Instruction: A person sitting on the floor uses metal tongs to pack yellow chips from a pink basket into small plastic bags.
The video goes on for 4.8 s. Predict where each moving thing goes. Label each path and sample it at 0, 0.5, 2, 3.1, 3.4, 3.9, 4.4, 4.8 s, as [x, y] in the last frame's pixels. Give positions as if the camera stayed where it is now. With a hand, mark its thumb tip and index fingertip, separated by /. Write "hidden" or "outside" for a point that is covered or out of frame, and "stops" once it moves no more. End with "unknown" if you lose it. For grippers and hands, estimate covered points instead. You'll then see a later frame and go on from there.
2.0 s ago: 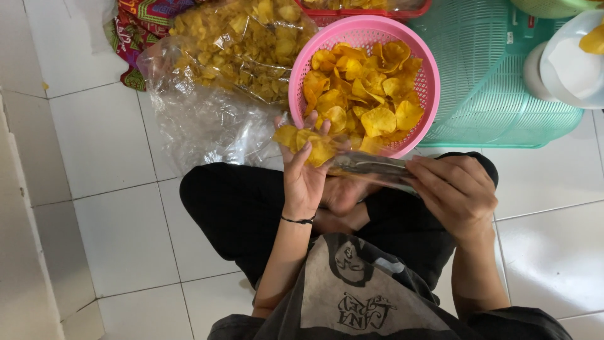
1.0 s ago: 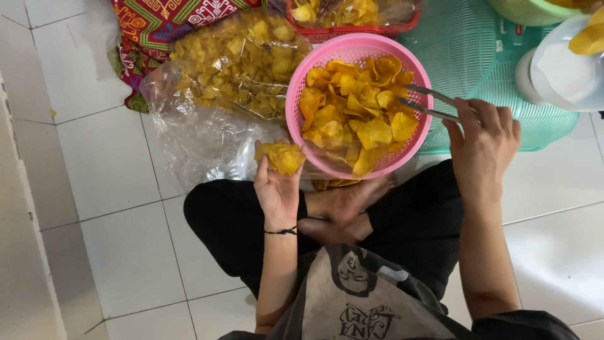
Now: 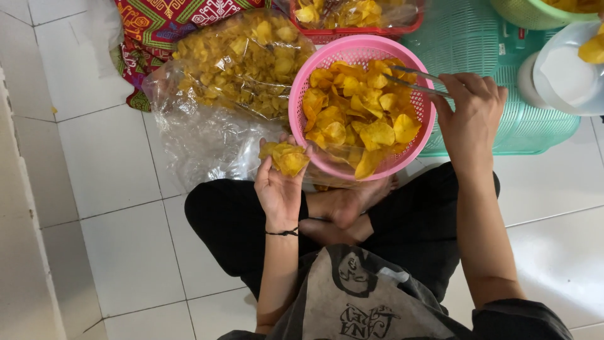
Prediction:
metal tongs: [429, 84] [412, 98] [472, 144] [416, 169] [402, 169] [396, 172] [401, 169] [394, 169]
small clear plastic bag of chips: [302, 160] [301, 159] [302, 160] [322, 164] stops
yellow chip: hidden hidden [405, 128] [356, 162] [348, 161] [338, 173] [340, 164] [335, 157]
left hand: [268, 158]/[263, 139] [269, 157]/[263, 138] [269, 158]/[265, 142] [285, 157]/[284, 138] [291, 157]/[282, 135] [283, 155]/[268, 131] [287, 156]/[271, 134] [293, 158]/[274, 133]
right hand: [432, 96]/[442, 76] [418, 108]/[422, 89] [478, 159]/[499, 135] [436, 177]/[447, 168] [423, 175]/[429, 167] [419, 179]/[424, 169] [426, 177]/[431, 169] [416, 179]/[420, 168]

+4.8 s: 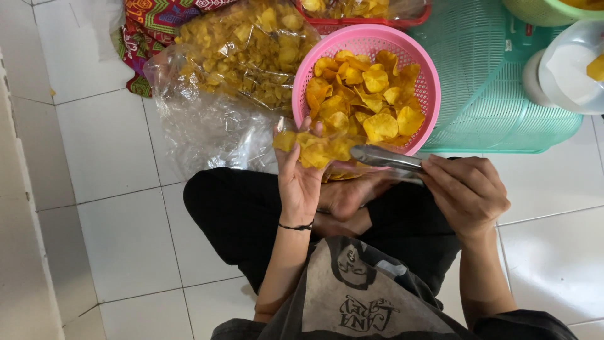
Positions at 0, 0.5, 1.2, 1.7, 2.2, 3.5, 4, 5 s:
metal tongs: [400, 161] [395, 166] [394, 164] [395, 162] [394, 163] [431, 162] [440, 101] [422, 93]
small clear plastic bag of chips: [325, 151] [323, 150] [325, 148] [325, 149] [325, 150] [315, 146] [304, 143] [307, 143]
left hand: [297, 148]/[278, 122] [294, 147]/[274, 127] [300, 150]/[278, 124] [304, 150]/[281, 120] [308, 155]/[280, 115] [286, 145]/[275, 121] [274, 145]/[268, 122] [276, 142]/[275, 123]
right hand: [422, 172]/[428, 161] [420, 177]/[424, 164] [417, 177]/[422, 164] [416, 174]/[425, 162] [417, 173]/[424, 160] [446, 179]/[463, 162] [444, 118]/[459, 98] [426, 106]/[438, 96]

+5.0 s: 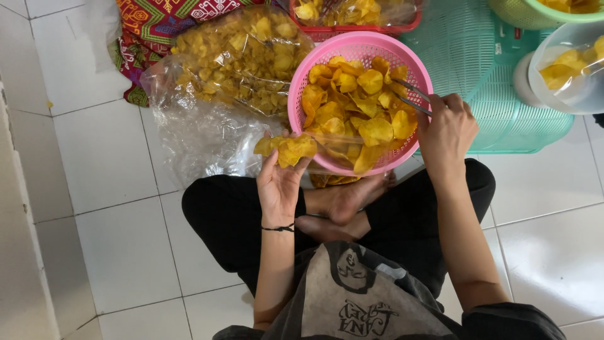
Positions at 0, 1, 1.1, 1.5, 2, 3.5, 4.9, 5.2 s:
metal tongs: [415, 98] [413, 92] [411, 91] [430, 106] [434, 130] [408, 135] [404, 133] [404, 133]
right hand: [420, 111]/[431, 100] [415, 104]/[427, 92] [413, 105]/[426, 92] [432, 116]/[445, 103] [436, 149]/[452, 122] [406, 152]/[430, 134] [404, 149]/[422, 127] [405, 148]/[422, 126]

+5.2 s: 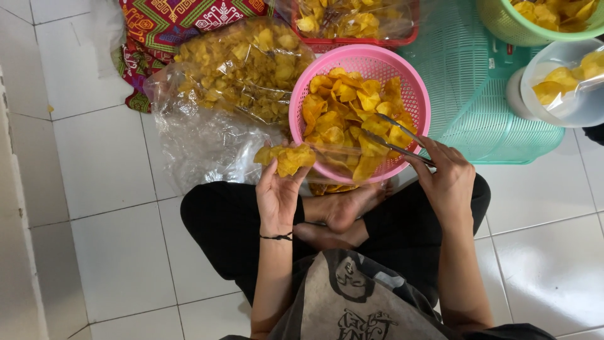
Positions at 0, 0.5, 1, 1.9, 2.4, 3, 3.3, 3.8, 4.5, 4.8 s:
metal tongs: [402, 142] [403, 133] [403, 129] [437, 149] [440, 140] [402, 165] [395, 173] [397, 166] [407, 153] [407, 136]
right hand: [403, 156]/[420, 135] [405, 147]/[423, 128] [404, 142]/[422, 125] [445, 170]/[461, 141] [448, 160]/[462, 130] [401, 184]/[425, 160] [384, 188]/[414, 169] [389, 185]/[416, 165] [402, 170]/[429, 151] [401, 156]/[428, 136]

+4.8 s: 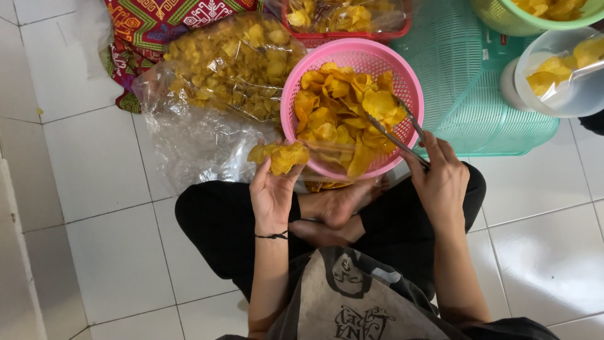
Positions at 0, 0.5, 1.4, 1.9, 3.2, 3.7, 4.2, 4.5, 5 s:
metal tongs: [403, 131] [396, 123] [391, 133] [388, 137] [399, 148] [403, 142] [363, 140] [386, 128] [382, 146]
right hand: [397, 151]/[424, 130] [390, 144]/[414, 123] [391, 155]/[415, 126] [387, 158]/[409, 128] [399, 171]/[416, 139] [391, 160]/[414, 128] [375, 156]/[369, 124] [391, 149]/[396, 118] [377, 165]/[390, 131]

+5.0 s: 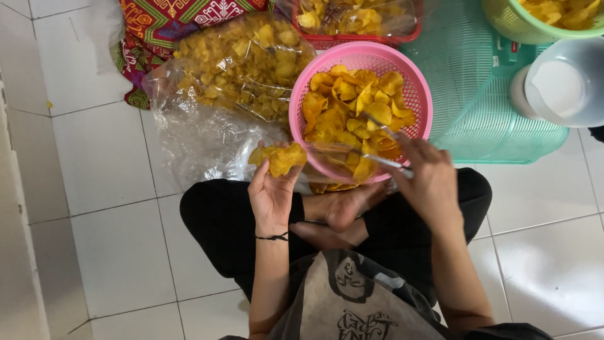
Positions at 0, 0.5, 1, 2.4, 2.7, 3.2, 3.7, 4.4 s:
metal tongs: [387, 151] [353, 158] [370, 152] [403, 141] [398, 139] [400, 136] [403, 150] [381, 146]
right hand: [382, 169]/[396, 136] [358, 180]/[365, 145] [372, 177]/[379, 145] [402, 163]/[423, 140] [395, 158]/[417, 137] [400, 152]/[411, 136] [402, 170]/[425, 143] [391, 157]/[390, 135]

